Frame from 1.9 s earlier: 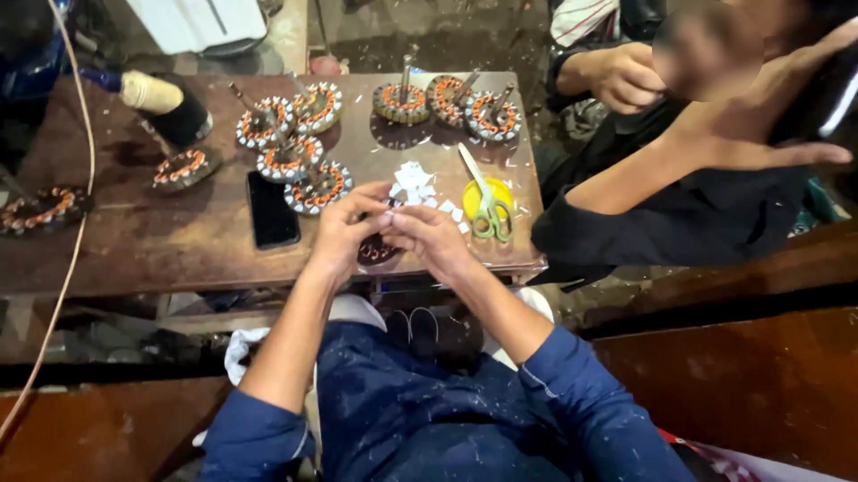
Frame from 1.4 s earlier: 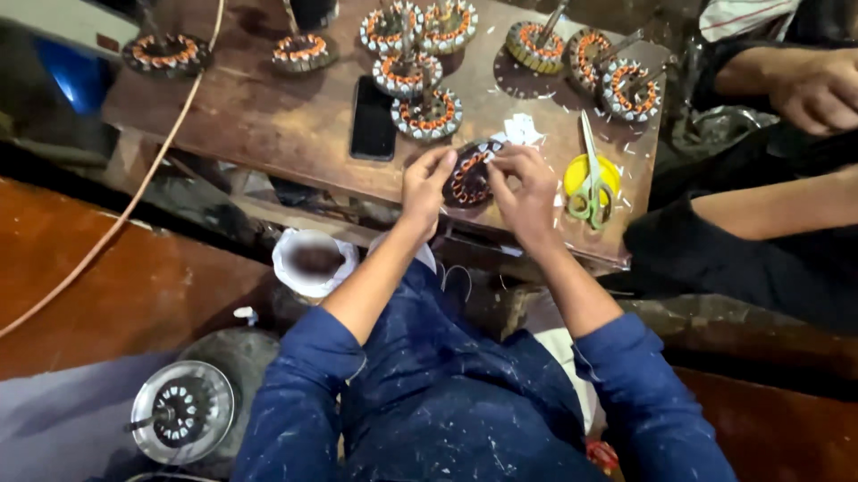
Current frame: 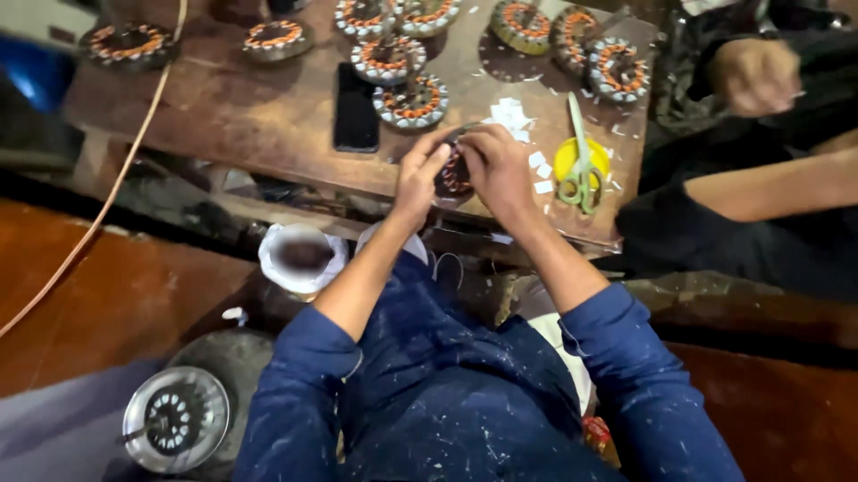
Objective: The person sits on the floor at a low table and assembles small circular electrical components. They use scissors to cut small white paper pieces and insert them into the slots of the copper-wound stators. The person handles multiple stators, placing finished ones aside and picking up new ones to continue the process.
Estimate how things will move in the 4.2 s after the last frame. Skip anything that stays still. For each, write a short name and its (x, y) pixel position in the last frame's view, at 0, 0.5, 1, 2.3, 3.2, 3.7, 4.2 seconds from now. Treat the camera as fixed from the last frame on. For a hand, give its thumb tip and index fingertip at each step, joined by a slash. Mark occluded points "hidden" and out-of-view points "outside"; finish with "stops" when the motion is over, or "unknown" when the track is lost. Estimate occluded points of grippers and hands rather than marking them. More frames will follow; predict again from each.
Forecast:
green-handled scissors: (581, 158) (581, 158) (581, 158) (525, 174) (580, 149) stops
dark copper-wound stator: (456, 166) (462, 160) (491, 158) (491, 158) (491, 158) (461, 156) (458, 154)
small white paper piece: hidden hidden (509, 135) (498, 132) (498, 146) (477, 142) hidden
left hand: (449, 144)/(460, 127) (448, 147)/(442, 133) (498, 143)/(499, 127) (487, 137)/(490, 125) (487, 153)/(490, 143) (441, 143)/(445, 135) (449, 144)/(457, 131)
right hand: (472, 147)/(474, 137) (518, 152)/(527, 143) (527, 152)/(526, 142) (514, 199)/(534, 143) (507, 152)/(497, 144) (483, 150)/(485, 143) (460, 146)/(462, 140)

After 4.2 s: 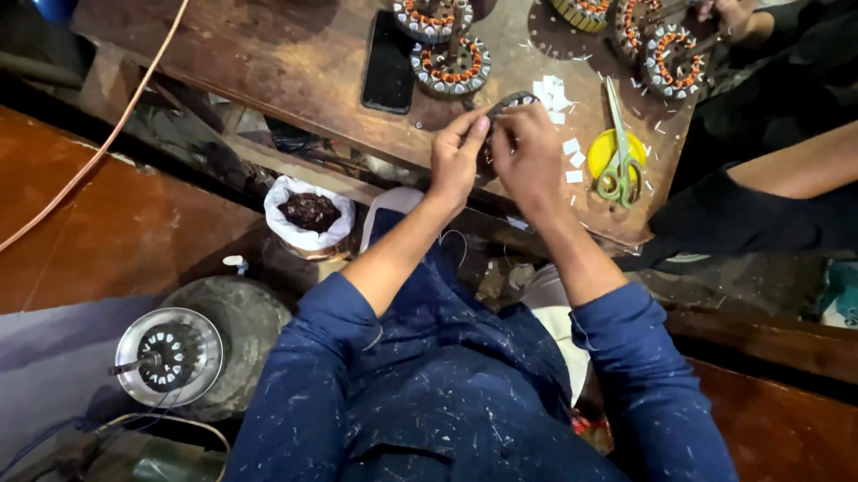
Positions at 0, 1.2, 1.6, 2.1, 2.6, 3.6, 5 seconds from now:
green-handled scissors: (621, 147) (621, 147) (621, 147) (621, 147) (621, 147) (620, 110) (537, 164)
small white paper piece: hidden hidden (546, 123) (512, 111) hidden hidden hidden
left hand: (485, 120)/(494, 107) (498, 115)/(491, 101) (491, 113)/(487, 97) (480, 116)/(489, 93) (483, 113)/(499, 100) (493, 118)/(486, 105) (523, 119)/(528, 104)
right hand: (498, 123)/(501, 117) (579, 158)/(582, 146) (547, 129)/(548, 122) (511, 119)/(516, 117) (505, 114)/(510, 113) (585, 131)/(592, 124) (503, 216)/(541, 146)

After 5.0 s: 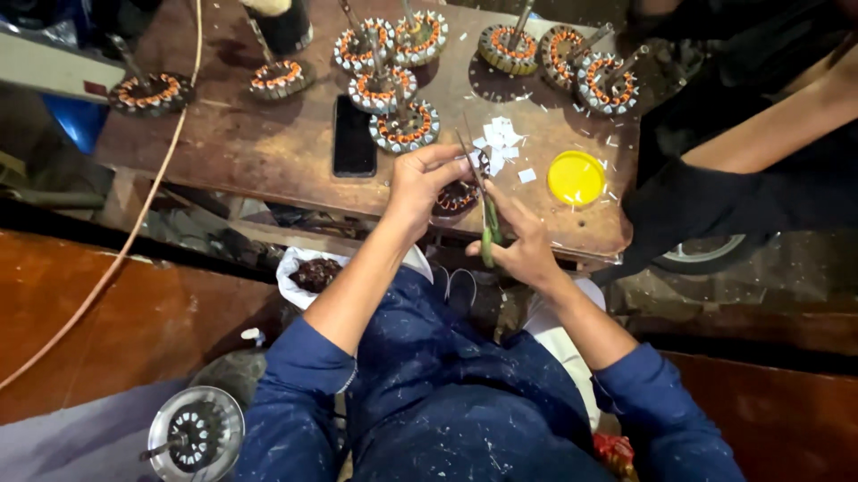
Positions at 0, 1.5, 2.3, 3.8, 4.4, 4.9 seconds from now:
green-handled scissors: (484, 201) (559, 185) (559, 185) (504, 187) (518, 177) (518, 177)
dark copper-wound stator: (456, 191) (456, 191) (447, 183) (456, 187) (444, 189) (431, 177)
left hand: (465, 164)/(469, 150) (466, 161)/(478, 158) (438, 171)/(448, 160) (460, 162)/(469, 155) (429, 182)/(415, 163) (410, 169)/(403, 157)
right hand: (469, 252)/(488, 184) (480, 172)/(483, 165) (449, 171)/(453, 168) (563, 190)/(562, 181) (503, 176)/(504, 164) (500, 178)/(497, 164)

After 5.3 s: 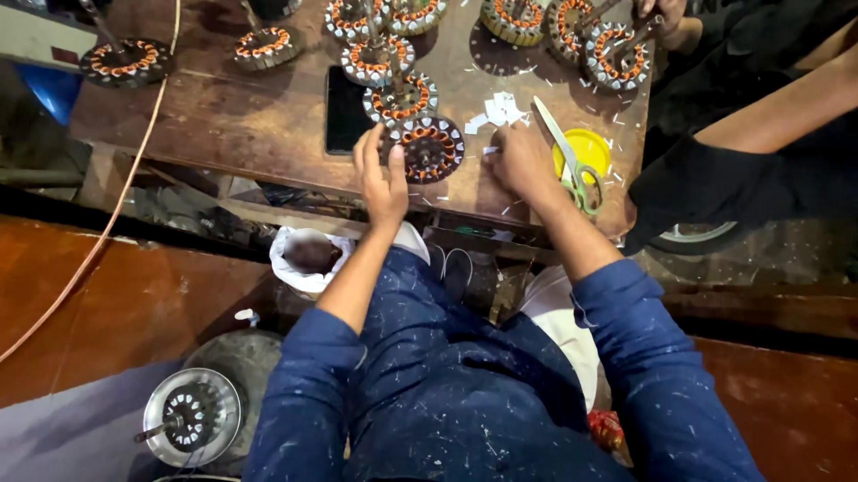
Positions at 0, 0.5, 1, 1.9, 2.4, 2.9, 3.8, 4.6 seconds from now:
green-handled scissors: (570, 159) (570, 159) (570, 159) (652, 213) (627, 250) (710, 283) (682, 275) (669, 271)
small white paper piece: hidden hidden (494, 179) (527, 189) (534, 197) (534, 189) stops
left hand: (399, 149)/(381, 127) (414, 157)/(382, 126) (497, 183)/(497, 164) (511, 193)/(515, 182) (523, 197)/(526, 186) (483, 109)/(481, 100) (504, 126)/(515, 110) (527, 160)/(532, 147)
right hand: (488, 160)/(494, 149) (492, 134)/(488, 118) (515, 179)/(511, 164) (498, 276)/(531, 205) (512, 261)/(544, 210) (557, 294)/(598, 260) (528, 296)/(568, 257) (522, 300)/(559, 260)

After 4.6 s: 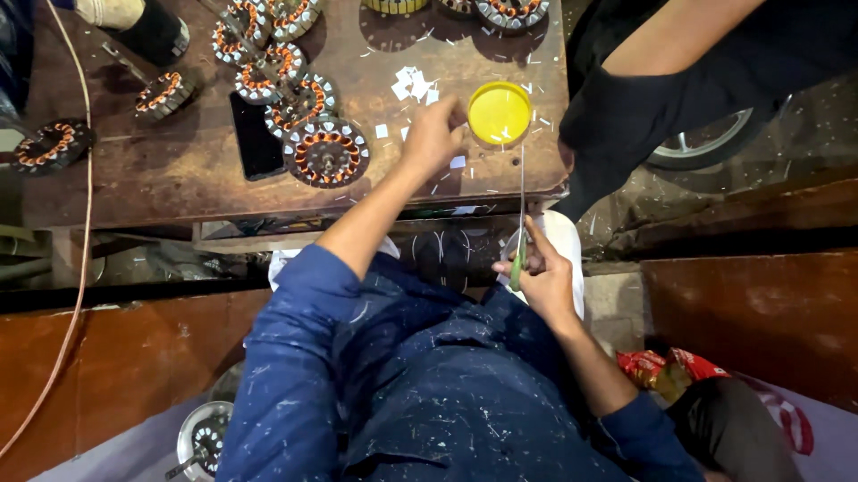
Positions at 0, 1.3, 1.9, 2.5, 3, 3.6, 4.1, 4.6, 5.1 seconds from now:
green-handled scissors: (521, 221) (497, 211) (560, 206) (543, 212) (523, 223) (485, 208) (539, 99) (558, 89) (558, 89)
small white paper piece: hidden hidden hidden hidden (448, 75) (477, 168) (470, 186) (455, 212) (451, 214)
left hand: (464, 128)/(464, 113) (477, 165)/(483, 157) (411, 65)/(423, 58) (422, 79)/(436, 64) (450, 74)/(453, 60) (467, 173)/(470, 159) (469, 186)/(475, 178) (452, 217)/(448, 211) (445, 219)/(446, 213)
right hand: (498, 269)/(526, 218) (474, 250)/(496, 193) (525, 254)/(562, 207) (512, 262)/(545, 212) (499, 260)/(528, 209) (465, 259)/(488, 184) (544, 151)/(549, 116) (465, 216)/(456, 209) (457, 213)/(458, 214)

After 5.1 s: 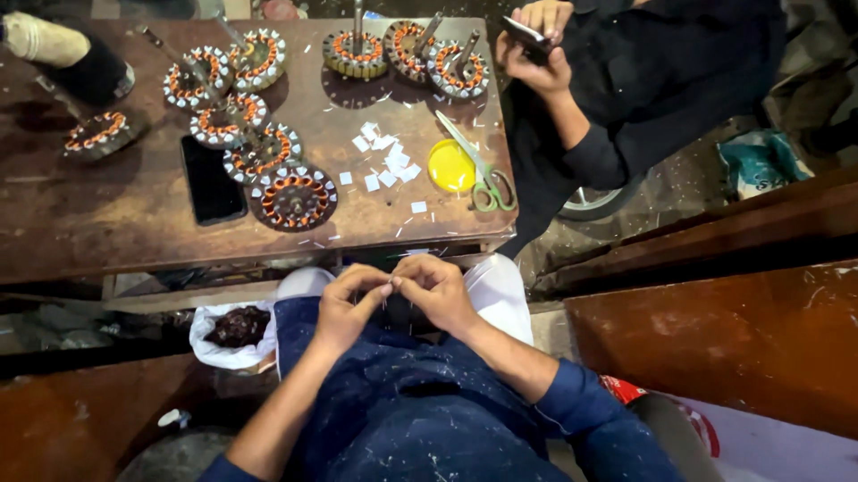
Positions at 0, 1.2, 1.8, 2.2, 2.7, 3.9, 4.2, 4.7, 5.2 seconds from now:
dark copper-wound stator: (295, 197) (284, 220) (286, 219) (289, 223) (307, 215) (303, 219) (289, 226) (287, 225) (298, 228)
left hand: (386, 287)/(386, 281) (271, 197)/(284, 181) (276, 197)/(289, 179) (284, 195)/(296, 178) (283, 198)/(294, 182) (289, 208)/(297, 192) (287, 208)/(282, 186) (287, 205)/(287, 183) (278, 207)/(282, 195)
right hand: (398, 281)/(398, 281) (287, 201)/(290, 196) (288, 196)/(293, 191) (288, 190)/(296, 188) (316, 198)/(323, 179) (296, 214)/(294, 207) (289, 213)/(291, 209) (287, 215)/(281, 202) (389, 167)/(385, 162)

